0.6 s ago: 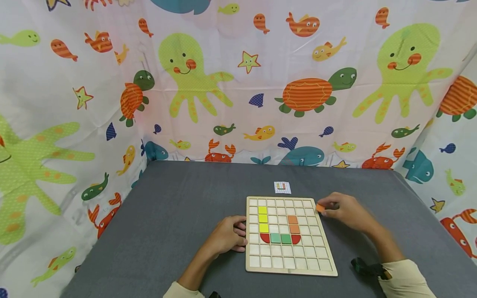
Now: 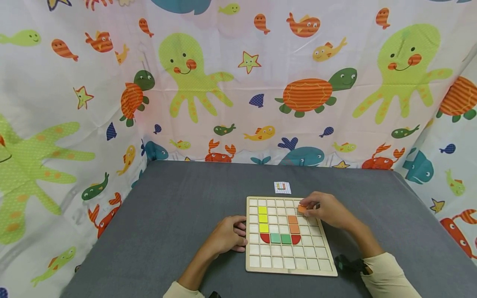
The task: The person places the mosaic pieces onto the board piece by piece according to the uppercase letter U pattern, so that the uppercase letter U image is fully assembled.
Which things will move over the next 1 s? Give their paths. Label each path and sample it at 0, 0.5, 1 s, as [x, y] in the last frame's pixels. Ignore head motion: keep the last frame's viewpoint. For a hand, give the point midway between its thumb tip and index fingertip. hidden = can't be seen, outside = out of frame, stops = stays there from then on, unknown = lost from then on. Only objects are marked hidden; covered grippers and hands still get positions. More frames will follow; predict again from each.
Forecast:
orange square mosaic tile: [302, 209] [295, 211] [292, 211]

